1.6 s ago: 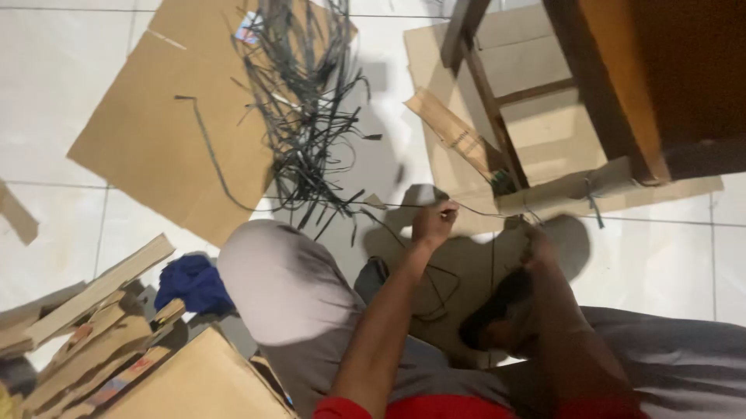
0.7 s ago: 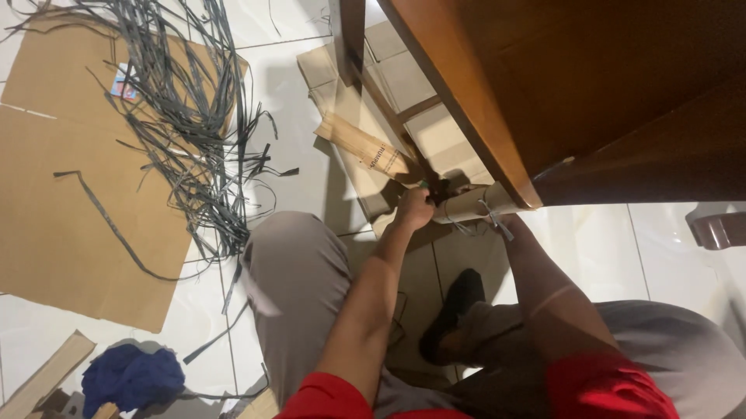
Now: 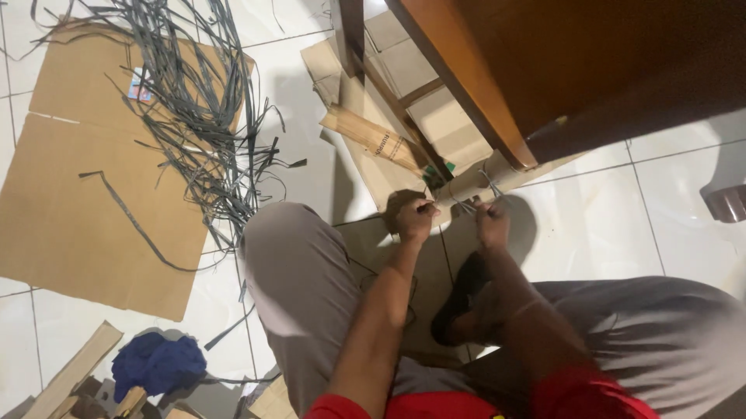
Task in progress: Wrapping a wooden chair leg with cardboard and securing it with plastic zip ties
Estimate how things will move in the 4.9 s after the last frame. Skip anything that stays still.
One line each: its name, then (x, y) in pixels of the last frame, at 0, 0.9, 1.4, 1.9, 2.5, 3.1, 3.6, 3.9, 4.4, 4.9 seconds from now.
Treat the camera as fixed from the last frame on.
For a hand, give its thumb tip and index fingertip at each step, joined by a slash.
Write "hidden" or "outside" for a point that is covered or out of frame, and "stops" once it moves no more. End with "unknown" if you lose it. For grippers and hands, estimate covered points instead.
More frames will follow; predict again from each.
left hand: (432, 207)/(434, 207) (440, 223)/(438, 221) (432, 228)/(436, 222) (437, 214)/(436, 206) (425, 190)/(446, 202) (439, 220)/(443, 215) (426, 200)/(424, 203) (429, 201)/(428, 206) (428, 204)/(429, 202) (419, 193)/(419, 192)
right hand: (479, 200)/(477, 211) (458, 218)/(461, 217) (443, 217)/(456, 221) (437, 224)/(449, 222) (451, 214)/(444, 221) (450, 217)/(452, 215) (471, 219)/(470, 217) (484, 206)/(477, 210) (475, 208)/(469, 214) (466, 214)/(468, 217)

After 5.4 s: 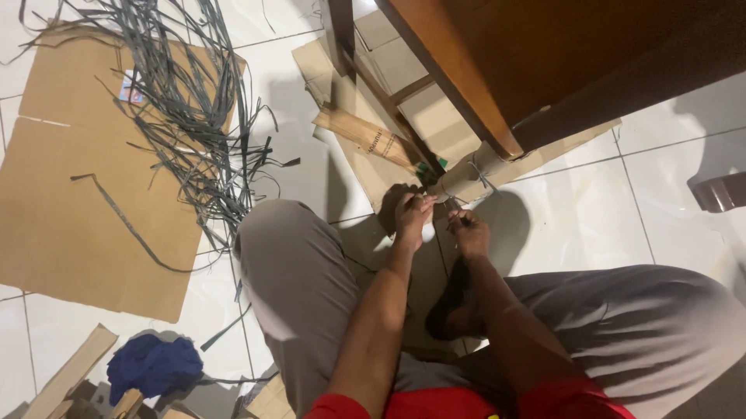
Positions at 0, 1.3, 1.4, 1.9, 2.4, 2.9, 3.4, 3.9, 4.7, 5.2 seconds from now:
wooden chair: (504, 64) (504, 64) (504, 64) (504, 64) (504, 64) (504, 64) (504, 64) (504, 64) (504, 64) (501, 28)
gray plastic tie: (446, 199) (446, 201) (446, 201) (449, 199) (450, 198) (448, 199) (443, 200) (447, 198) (534, 163) (534, 163)
left hand: (421, 194)/(421, 196) (432, 200)/(432, 198) (430, 200)/(432, 198) (435, 201)/(436, 199) (436, 203)/(439, 200) (435, 202)/(436, 198) (423, 194)/(426, 194) (421, 189)/(430, 191) (383, 97)/(386, 95) outside
right hand: (451, 213)/(451, 220) (442, 206)/(448, 216) (441, 207)/(444, 219) (442, 203)/(442, 203) (444, 206)/(443, 212) (440, 203)/(437, 207) (451, 211)/(452, 215) (454, 211)/(453, 216) (572, 160)/(597, 121) (505, 97)/(612, 85)

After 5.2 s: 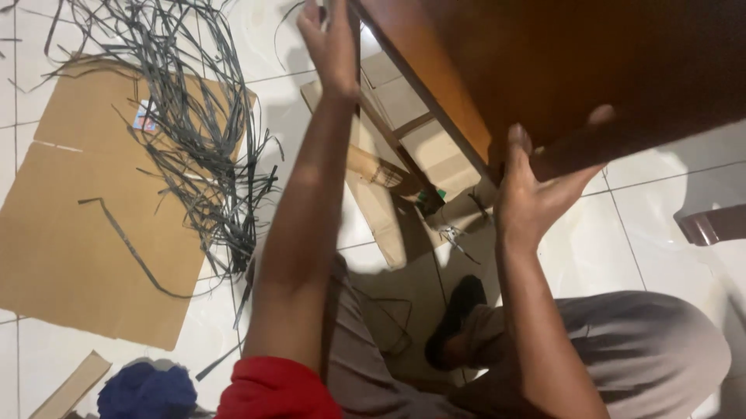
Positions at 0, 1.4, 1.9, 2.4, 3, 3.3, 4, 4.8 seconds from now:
wooden chair: (507, 72) (507, 68) (481, 58) (476, 70) (462, 90) stops
printed cardboard strip: (375, 170) (375, 170) (375, 170) (375, 170) (437, 209) (434, 215) (437, 202) (439, 196)
left hand: outside/(313, 3) outside (309, 64)/(317, 72) (316, 140)/(309, 129) (401, 248)/(396, 233) (391, 245)/(389, 246) (394, 217)/(399, 209) (393, 202)/(396, 186)
right hand: (511, 133)/(609, 126) (540, 167)/(573, 142) (610, 107)/(656, 99) (649, 80)/(641, 87) (512, 226)/(490, 228) (470, 232)/(463, 242) (478, 192)/(472, 204) (457, 189)/(455, 202)

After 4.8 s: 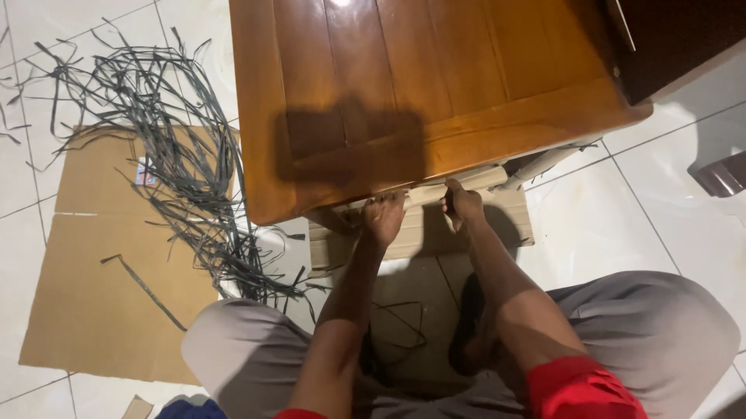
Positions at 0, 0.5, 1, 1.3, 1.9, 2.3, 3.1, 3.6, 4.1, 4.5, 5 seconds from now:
gray plastic tie: hidden hidden hidden hidden hidden hidden (288, 284) (290, 279) (292, 263) (322, 261) (324, 253)
left hand: (387, 205)/(386, 189) (404, 213)/(400, 183) (410, 239)/(408, 226) (366, 249)/(361, 241) (311, 274)/(298, 265) (295, 283)/(294, 288) (278, 264)/(275, 260) (268, 250)/(265, 246) (271, 245)/(260, 250) (298, 238)/(290, 238) (299, 242)/(290, 236)
right hand: (449, 181)/(448, 194) (451, 176)/(446, 191) (457, 181)/(446, 199) (425, 221)/(416, 239) (364, 258)/(373, 258) (361, 261)/(369, 262) (364, 261)/(373, 262) (376, 260)/(372, 251) (370, 263)/(376, 257) (331, 255)/(330, 247) (342, 255)/(341, 258)

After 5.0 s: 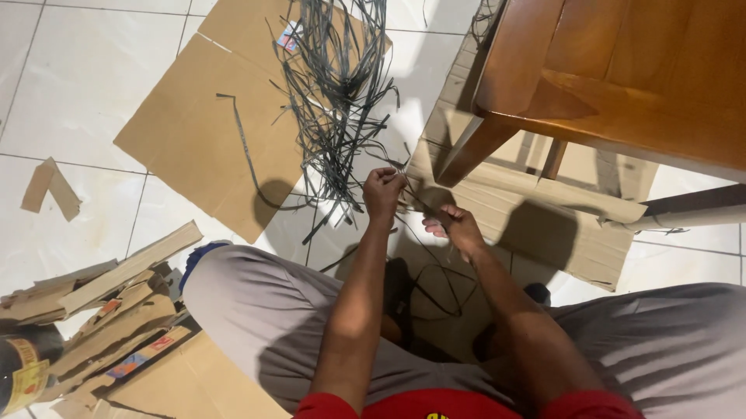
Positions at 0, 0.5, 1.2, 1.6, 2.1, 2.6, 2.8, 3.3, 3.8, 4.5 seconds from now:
printed cardboard strip: (554, 193) (554, 193) (554, 193) (554, 193) (554, 193) (554, 193) (554, 193) (554, 193) (537, 206) (537, 220)
gray plastic tie: (420, 201) (418, 204) (427, 208) (424, 206) (432, 224) (503, 231) (515, 242) (539, 261) (540, 259) (569, 242)
left hand: (405, 180)/(397, 171) (409, 183)/(407, 174) (425, 189)/(421, 181) (392, 182)/(394, 173) (351, 185)/(355, 173) (366, 185)/(356, 173) (420, 185)/(418, 176) (566, 227)/(586, 214) (539, 190)/(554, 179) (541, 192)/(544, 186)
right hand: (437, 211)/(432, 214) (429, 211)/(432, 203) (435, 203)/(435, 204) (463, 198)/(459, 197) (496, 200)/(495, 201) (520, 214)/(514, 220) (536, 222)/(529, 228) (560, 243)/(552, 246) (582, 234)/(569, 230) (589, 227)/(587, 235)

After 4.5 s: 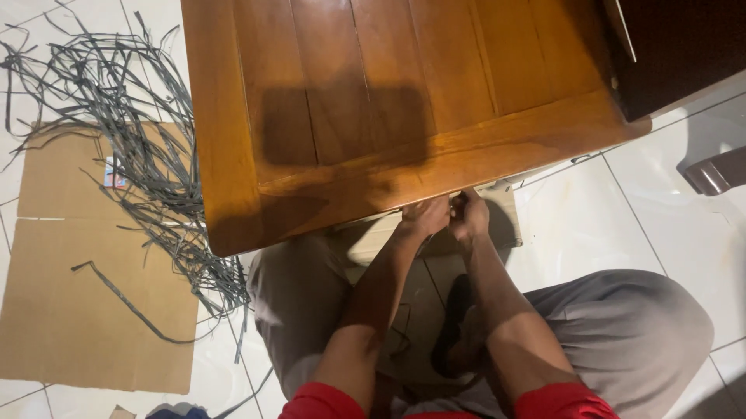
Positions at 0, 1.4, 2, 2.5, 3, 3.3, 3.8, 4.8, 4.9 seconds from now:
printed cardboard strip: (414, 207) (400, 203) (399, 205) (401, 207) (400, 209) (400, 208) (401, 208) (399, 214) (400, 215)
gray plastic tie: (452, 209) (457, 191) (459, 188) (463, 193) (459, 192) (469, 189) (464, 198) (459, 201) (460, 203)
left hand: (407, 178)/(405, 173) (456, 189)/(442, 192) (454, 193)/(455, 189) (455, 193)/(455, 192) (453, 197)/(453, 194) (460, 195)/(459, 189) (457, 194)/(447, 188) (453, 191)/(460, 185) (455, 190)/(462, 184)
right hand: (462, 186)/(463, 195) (456, 191)/(455, 199) (468, 192)/(463, 199) (468, 207)/(465, 200) (461, 194)/(460, 192) (472, 196)/(473, 192) (474, 196)/(469, 201) (463, 215)/(462, 222) (466, 217)/(461, 217)

